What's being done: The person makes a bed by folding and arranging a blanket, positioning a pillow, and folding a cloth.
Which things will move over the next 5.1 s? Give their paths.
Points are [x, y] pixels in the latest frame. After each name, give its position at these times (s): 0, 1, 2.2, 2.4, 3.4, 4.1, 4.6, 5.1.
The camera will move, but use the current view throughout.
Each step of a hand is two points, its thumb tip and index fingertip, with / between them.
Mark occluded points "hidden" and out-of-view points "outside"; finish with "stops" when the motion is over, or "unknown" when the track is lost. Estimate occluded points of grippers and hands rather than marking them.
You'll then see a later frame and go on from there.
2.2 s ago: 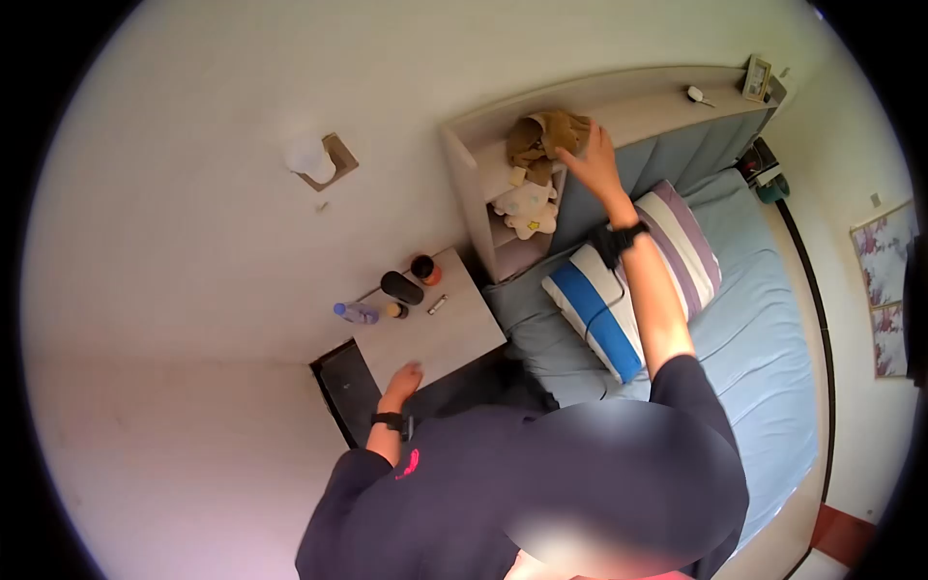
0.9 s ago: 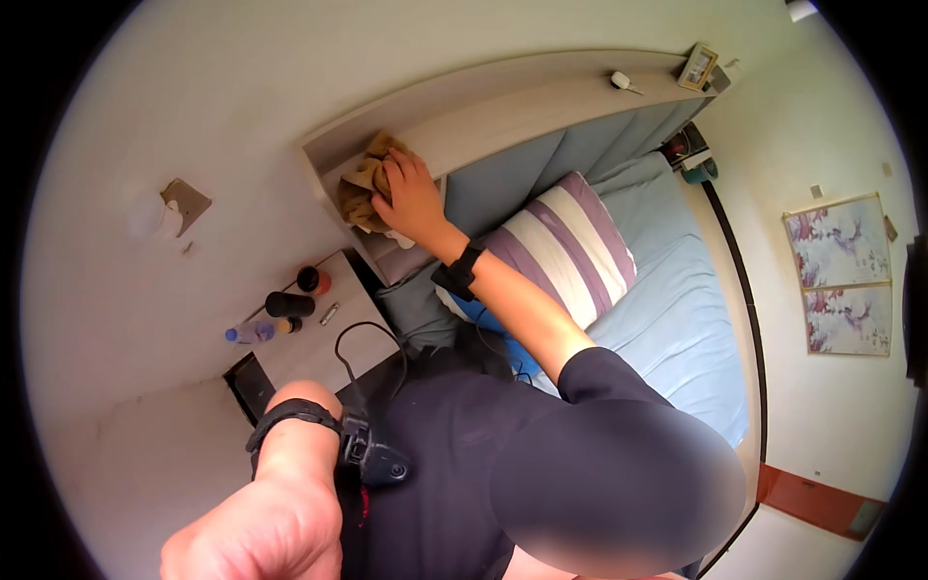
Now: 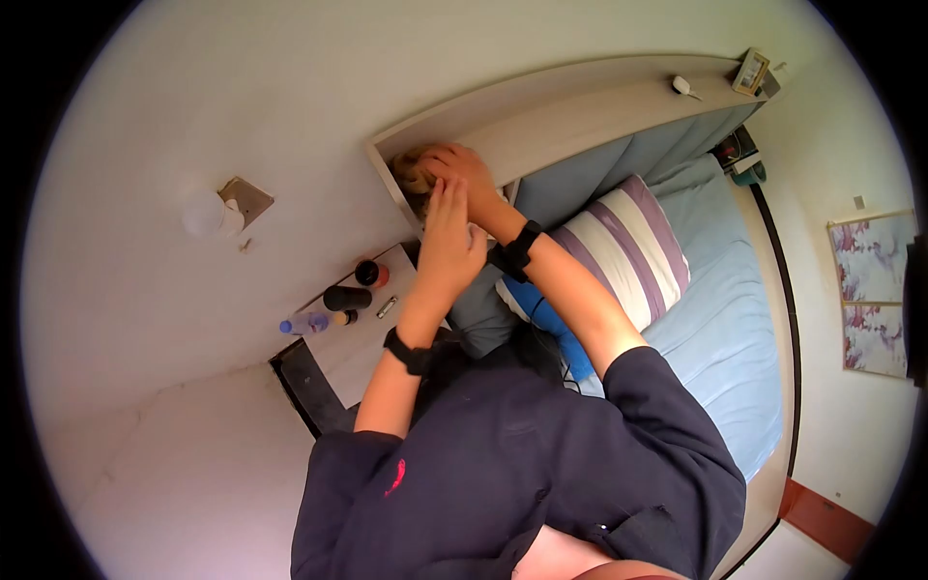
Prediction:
brown cloth: [413, 174] [433, 330] [367, 159] [368, 163] [413, 240] [591, 110] [537, 170] [535, 133]
left hand: [463, 222]/[456, 183] [432, 351]/[421, 321] [353, 187]/[348, 156] [379, 186]/[368, 159] [395, 250]/[393, 240] [433, 65]/[447, 44] [472, 210]/[462, 191] [526, 183]/[528, 148]
right hand: [429, 183]/[420, 165] [445, 316]/[438, 309] [378, 165]/[380, 136] [380, 165]/[380, 143] [413, 223]/[425, 203] [737, 124]/[727, 89] [625, 166]/[615, 167] [605, 215]/[609, 215]

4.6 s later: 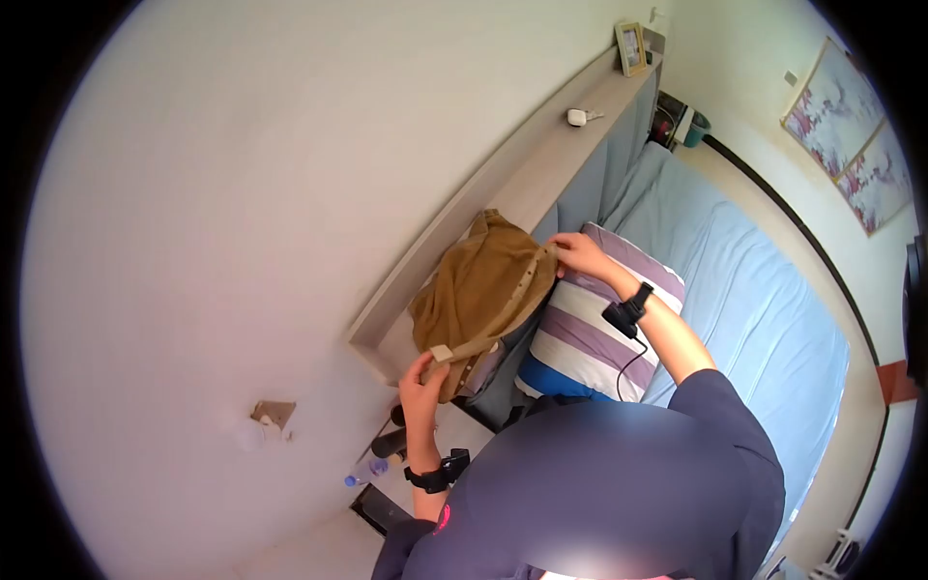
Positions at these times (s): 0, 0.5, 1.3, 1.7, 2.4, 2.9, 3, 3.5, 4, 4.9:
brown cloth: [483, 294] [468, 259] [463, 270] stops
purple, white and blue striped blanket: [597, 322] [597, 322] [597, 322] [597, 322] [608, 322] [703, 368] [722, 398] [694, 443] [703, 440] [653, 406]
left hand: [441, 364]/[429, 349] [478, 312]/[465, 283] [513, 347]/[523, 332] [507, 408]/[506, 400] [529, 387]/[528, 385] [592, 423]/[586, 427] [611, 444]/[611, 446] [587, 436]/[593, 437] [579, 404]/[574, 400] [602, 395]/[587, 393]
right hand: [554, 248]/[547, 251] [559, 299]/[562, 297] [598, 420]/[605, 412] [649, 418]/[661, 416] [617, 398]/[610, 394] [740, 396]/[736, 404] [748, 424]/[745, 429] [671, 509]/[689, 511] [689, 487]/[695, 484] [646, 478]/[632, 487]

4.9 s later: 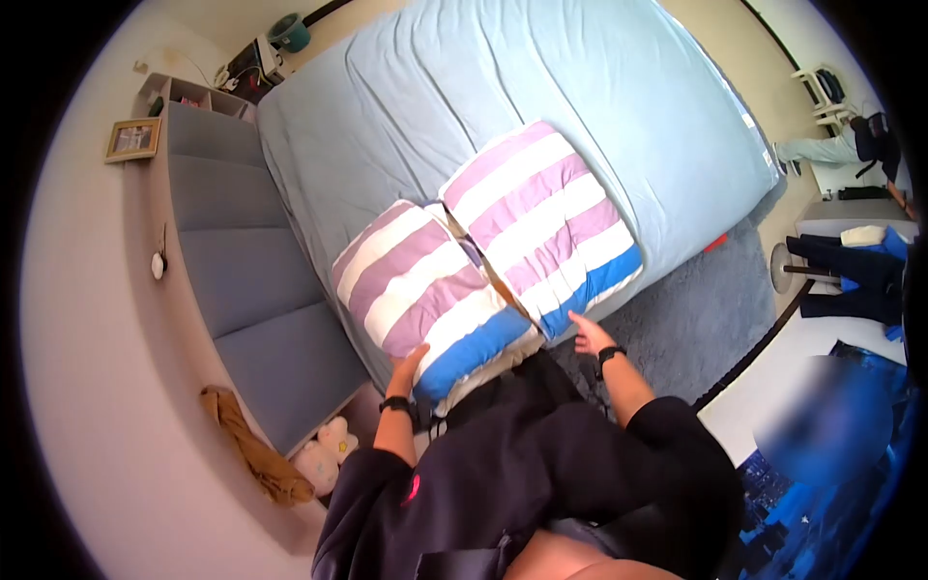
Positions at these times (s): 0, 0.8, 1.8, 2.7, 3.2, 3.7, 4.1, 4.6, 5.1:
purple, white and blue striped blanket: [486, 273] [495, 255] [507, 257] [549, 236] [548, 227] [524, 232] [518, 241] [557, 160] [544, 186]
left hand: [427, 347]/[427, 348] [430, 331]/[408, 315] [471, 323]/[436, 297] [425, 349]/[427, 348] [465, 340]/[463, 339] [458, 378]/[456, 371] [464, 371]/[458, 364] [509, 239]/[502, 221] [415, 284]/[411, 289]
right hand: [570, 313]/[578, 321] [530, 333]/[541, 313] [503, 401]/[491, 356] [596, 355]/[611, 347] [625, 251]/[646, 225] [595, 239]/[599, 223] [580, 280]/[588, 276] [646, 189]/[646, 173] [543, 314]/[542, 312]

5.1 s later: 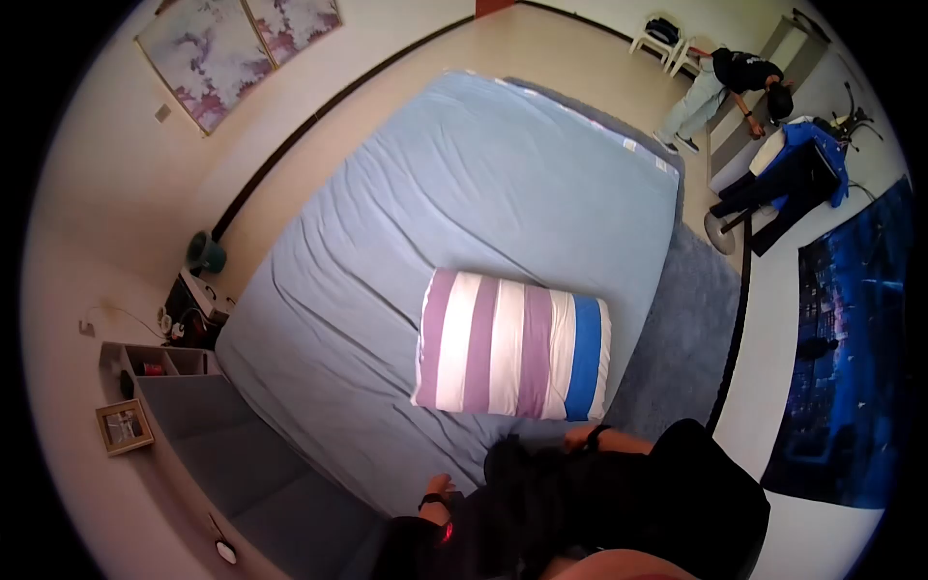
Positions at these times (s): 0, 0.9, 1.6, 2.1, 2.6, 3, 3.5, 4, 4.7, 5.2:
purple, white and blue striped blanket: [510, 345] [512, 345] [495, 342] [501, 321] [529, 290] [518, 283] [511, 294] [538, 282] [538, 292] [548, 289]
left hand: [451, 475]/[450, 479] [463, 372]/[418, 369] [426, 430]/[430, 431] [457, 445]/[456, 444] [546, 300]/[524, 283] [527, 392]/[526, 392] [461, 478]/[460, 472] [503, 402]/[472, 386] [471, 396]/[468, 386] [510, 422]/[506, 412]
right hand: [564, 446]/[563, 444] [578, 408]/[585, 401] [551, 397]/[556, 402] [563, 350]/[565, 354] [621, 226]/[613, 228] [609, 344]/[609, 346] [571, 345]/[573, 345] [591, 402]/[578, 387] [604, 394]/[572, 393] [632, 380]/[615, 363]

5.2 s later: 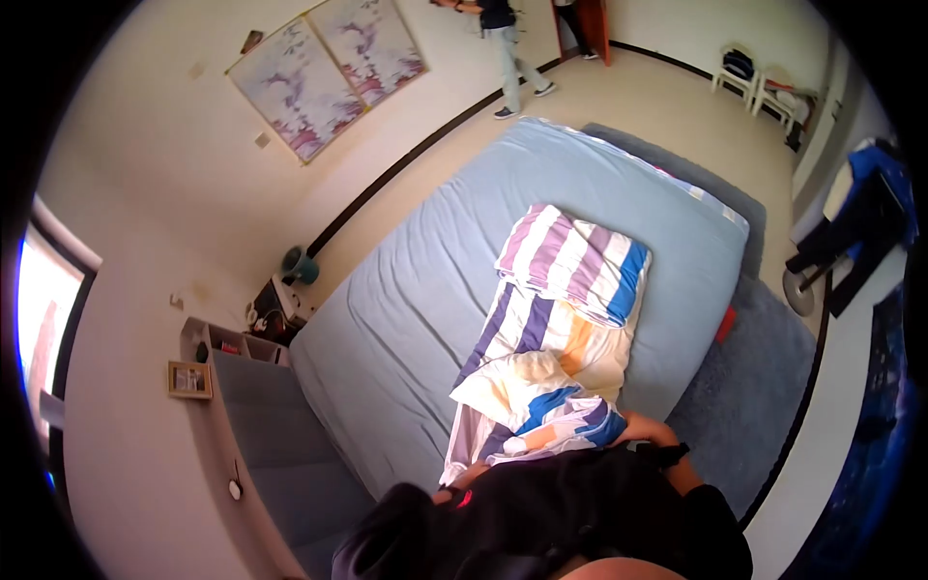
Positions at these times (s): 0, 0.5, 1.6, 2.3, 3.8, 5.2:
purple, white and blue striped blanket: [551, 341] [550, 349] [559, 357] [564, 399] [560, 383] [572, 392]
left hand: [493, 457]/[493, 448] [482, 417]/[493, 389] [531, 467]/[519, 463] [526, 527]/[517, 516] [487, 492]/[486, 480] [514, 508]/[513, 501]
right hand: [607, 444]/[598, 423] [580, 451]/[553, 425] [624, 481]/[630, 457] [632, 535]/[631, 500] [609, 519]/[609, 503] [655, 499]/[652, 486]

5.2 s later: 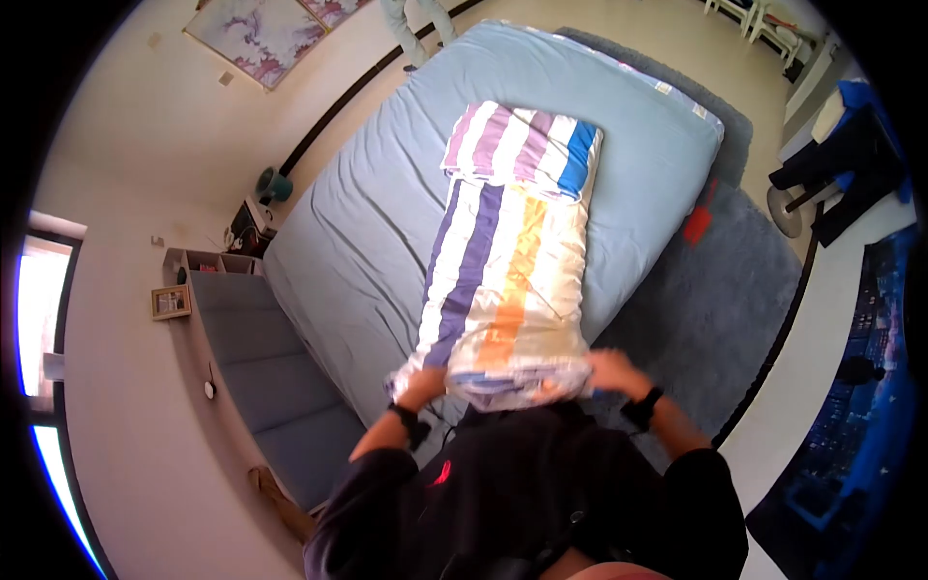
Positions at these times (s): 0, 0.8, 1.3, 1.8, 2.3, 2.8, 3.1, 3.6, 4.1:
purple, white and blue striped blanket: [508, 261] [514, 207] [517, 210] [509, 206] [526, 277] [532, 237] [528, 215] [528, 215] [515, 214]
left hand: [442, 376]/[443, 369] [458, 324]/[456, 331] [458, 280]/[466, 294] [435, 267]/[437, 273] [467, 362]/[471, 364] [429, 200]/[437, 192] [455, 135]/[467, 112] [446, 302]/[449, 298] [469, 276]/[475, 274]
right hand: [585, 373]/[583, 359] [565, 348]/[578, 342] [553, 308]/[573, 301] [566, 291]/[566, 292] [602, 387]/[598, 387] [668, 240]/[676, 220] [673, 180]/[671, 164] [549, 209]/[541, 186] [584, 228]/[574, 198]

